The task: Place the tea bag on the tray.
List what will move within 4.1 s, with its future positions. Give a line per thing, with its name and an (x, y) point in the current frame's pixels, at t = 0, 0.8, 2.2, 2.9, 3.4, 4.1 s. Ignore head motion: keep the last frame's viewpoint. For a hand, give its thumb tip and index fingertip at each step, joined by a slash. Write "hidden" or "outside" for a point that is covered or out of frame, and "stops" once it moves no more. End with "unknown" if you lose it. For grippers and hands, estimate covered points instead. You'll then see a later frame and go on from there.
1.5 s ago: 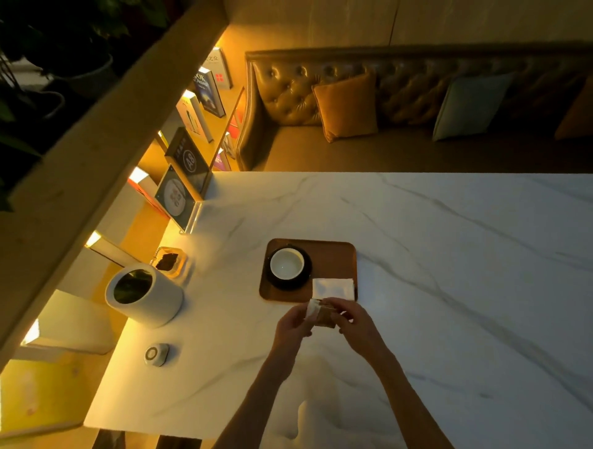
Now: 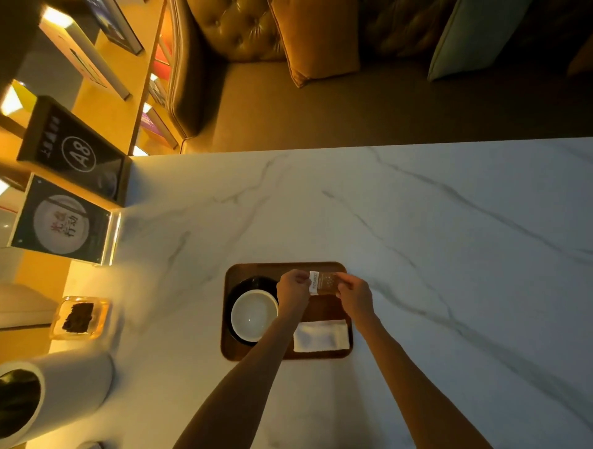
left hand: (307, 281)/(308, 277) (310, 285)/(309, 279) (308, 308)/(321, 280) (314, 303)/(308, 286) (312, 301)/(310, 290) (320, 302)/(319, 293)
right hand: (343, 283)/(339, 274) (338, 283)/(338, 273) (326, 297)/(325, 282) (339, 300)/(335, 287) (333, 304)/(334, 287) (333, 300)/(334, 286)

